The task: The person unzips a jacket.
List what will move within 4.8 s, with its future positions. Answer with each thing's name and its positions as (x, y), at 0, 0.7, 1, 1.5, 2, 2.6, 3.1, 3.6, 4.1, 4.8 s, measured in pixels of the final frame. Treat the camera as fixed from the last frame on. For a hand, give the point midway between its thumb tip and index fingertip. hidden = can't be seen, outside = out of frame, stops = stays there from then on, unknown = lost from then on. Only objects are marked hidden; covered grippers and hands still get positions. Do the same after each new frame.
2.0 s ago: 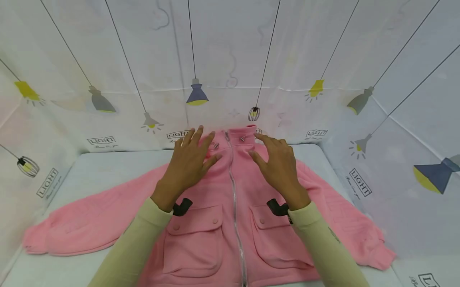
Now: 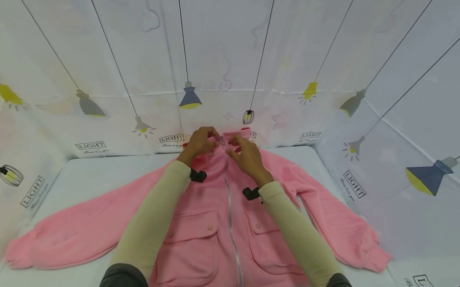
left hand: (224, 141) (226, 143) (226, 143) (226, 142) (226, 142) (224, 141) (221, 139) (219, 137) (217, 136) (214, 135)
right hand: (233, 147) (230, 143) (232, 141) (234, 144) (235, 150) (236, 155) (237, 160) (238, 163) (238, 165) (240, 171)

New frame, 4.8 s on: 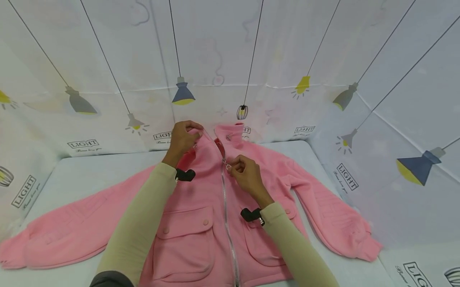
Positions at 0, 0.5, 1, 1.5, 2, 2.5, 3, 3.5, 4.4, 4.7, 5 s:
left hand: (208, 131) (207, 130) (204, 129) (202, 128) (198, 127) (196, 127) (195, 127) (193, 127) stops
right hand: (234, 167) (235, 169) (236, 174) (236, 179) (237, 184) (237, 190) (237, 198) (239, 205) (241, 219) (241, 226) (242, 232)

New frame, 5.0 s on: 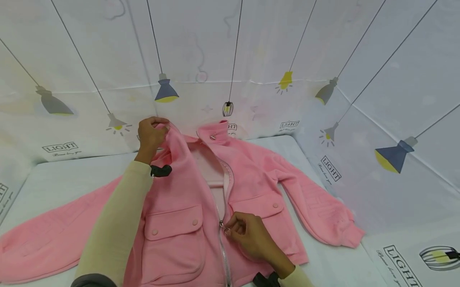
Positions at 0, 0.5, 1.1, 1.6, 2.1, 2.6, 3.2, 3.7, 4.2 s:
left hand: (175, 125) (173, 125) (173, 125) (172, 125) (171, 124) (171, 125) (170, 125) (165, 125) (166, 126)
right hand: (231, 229) (234, 240) (238, 253) (242, 268) (247, 281) outside outside outside (249, 271)

